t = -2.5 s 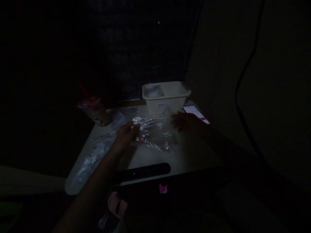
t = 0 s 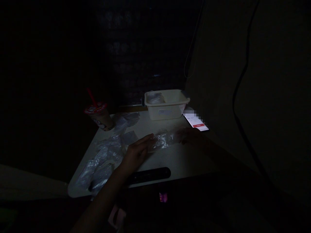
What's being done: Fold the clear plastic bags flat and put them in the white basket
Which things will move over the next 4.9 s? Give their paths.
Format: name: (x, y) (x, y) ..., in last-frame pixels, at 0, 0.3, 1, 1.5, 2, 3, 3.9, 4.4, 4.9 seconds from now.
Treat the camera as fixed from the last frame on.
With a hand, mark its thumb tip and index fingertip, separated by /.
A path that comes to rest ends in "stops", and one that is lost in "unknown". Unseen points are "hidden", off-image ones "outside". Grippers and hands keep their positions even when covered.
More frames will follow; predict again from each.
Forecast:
clear plastic glove-shaped bag: (164, 140) (164, 140) (163, 135) (165, 120) (161, 142) (160, 142) (158, 145) stops
left hand: (149, 148)/(157, 143) (154, 150)/(155, 148) (150, 137)/(147, 132) (150, 127)/(148, 129) (143, 140)/(146, 138) (175, 174)/(175, 156) (179, 184)/(177, 161) unknown
right hand: (179, 136)/(177, 134) (180, 134)/(177, 134) (177, 125)/(176, 127) (187, 121)/(181, 121) (186, 157)/(179, 154) (178, 145)/(176, 135) (156, 143)/(152, 134) (153, 146)/(147, 138) (149, 137)/(144, 132)

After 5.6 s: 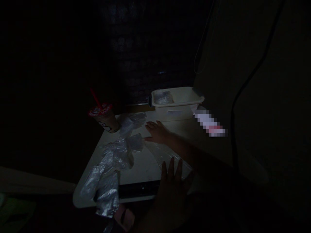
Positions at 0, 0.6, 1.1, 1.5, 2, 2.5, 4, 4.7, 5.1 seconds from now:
clear plastic glove-shaped bag: (166, 151) (172, 145) (174, 149) (171, 151) (176, 154) (175, 153) (173, 150) (170, 150) (166, 152)
left hand: (198, 200)/(194, 172) (194, 184)/(193, 165) (196, 179)/(201, 166) (202, 182)/(207, 170) (180, 153)/(179, 143) (177, 151)/(173, 140) unknown
right hand: (144, 140)/(145, 127) (198, 135)/(195, 131) (188, 131)/(184, 127) (175, 136)/(171, 131) (178, 131)/(175, 131) (185, 143)/(183, 134) (184, 167)/(181, 143) (175, 135)/(171, 134) (145, 131)/(142, 128)

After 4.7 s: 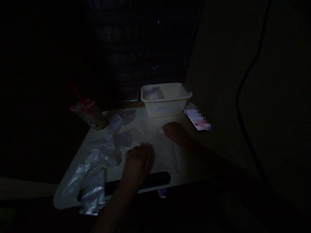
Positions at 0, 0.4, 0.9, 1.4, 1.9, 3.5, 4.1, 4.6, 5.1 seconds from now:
clear plastic glove-shaped bag: (158, 146) (154, 148) (152, 146) (154, 147) (155, 148) (158, 158) (161, 157) (158, 160) (160, 152)
left hand: (150, 153)/(152, 146) (149, 158)/(150, 150) (153, 158)/(149, 147) (144, 152)/(144, 142) (148, 148)/(146, 137) (134, 183)/(143, 163) (146, 173)/(153, 166) (145, 160)/(149, 157) (145, 152)/(145, 154)
right hand: (164, 131)/(160, 130) (134, 127)/(132, 125) (134, 124)/(133, 125) (156, 135)/(152, 135) (153, 138)/(147, 133) (186, 179)/(181, 169) (182, 168)/(176, 165) (181, 157)/(175, 156) (177, 148)/(177, 155)

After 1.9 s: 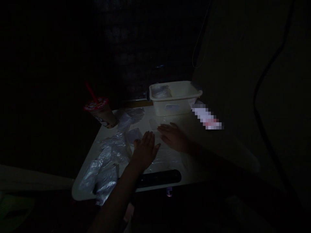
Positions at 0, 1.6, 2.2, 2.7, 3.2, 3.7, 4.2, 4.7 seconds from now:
clear plastic glove-shaped bag: (164, 146) (169, 156) (171, 155) (169, 158) (170, 150) (169, 146) (172, 146) (167, 144)
left hand: (157, 145)/(155, 136) (146, 179)/(154, 160) (157, 170)/(164, 164) (155, 157)/(159, 154) (155, 149)/(155, 152) (151, 145)/(151, 142) (168, 154)/(165, 141) (167, 154)/(159, 139)
right hand: (162, 137)/(156, 131) (198, 177)/(192, 168) (193, 166)/(186, 164) (192, 155)/(185, 154) (187, 146)/(187, 153) (183, 142)/(186, 149) (191, 142)/(188, 141) (167, 152)/(168, 138)

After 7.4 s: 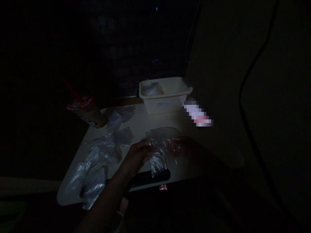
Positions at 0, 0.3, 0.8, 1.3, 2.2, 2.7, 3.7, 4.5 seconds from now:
clear plastic glove-shaped bag: (162, 148) (160, 147) (161, 155) (164, 150) (158, 153) (162, 152) (160, 150) (159, 127)
left hand: (154, 147)/(154, 146) (152, 146)/(152, 148) (148, 150)/(152, 150) (152, 151)/(156, 138) (154, 159)/(156, 145) (155, 158)/(156, 144) (154, 145)/(156, 138) (155, 126)/(156, 127)

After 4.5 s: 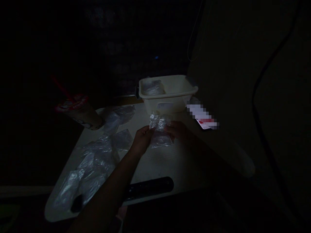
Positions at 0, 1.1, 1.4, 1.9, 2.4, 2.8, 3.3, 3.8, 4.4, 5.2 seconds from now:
clear plastic glove-shaped bag: (160, 131) (162, 137) (158, 139) hidden hidden hidden hidden (163, 136) (158, 132) (158, 75)
left hand: (156, 130)/(157, 130) (156, 135)/(158, 126) (159, 142)/(159, 130) (159, 143)/(158, 131) (158, 143)/(158, 131) (159, 143)/(159, 132) (158, 143)/(159, 132) (160, 142)/(157, 130) (150, 130)/(151, 135) (149, 133)/(149, 125)
right hand: (163, 129)/(168, 134) (172, 126)/(166, 124) (156, 142)/(155, 129) (155, 144)/(156, 130) (155, 143)/(156, 130) (155, 143)/(156, 130) (154, 144)/(156, 130) (163, 129)/(162, 128) (162, 126)/(160, 125) (165, 76)/(169, 79)

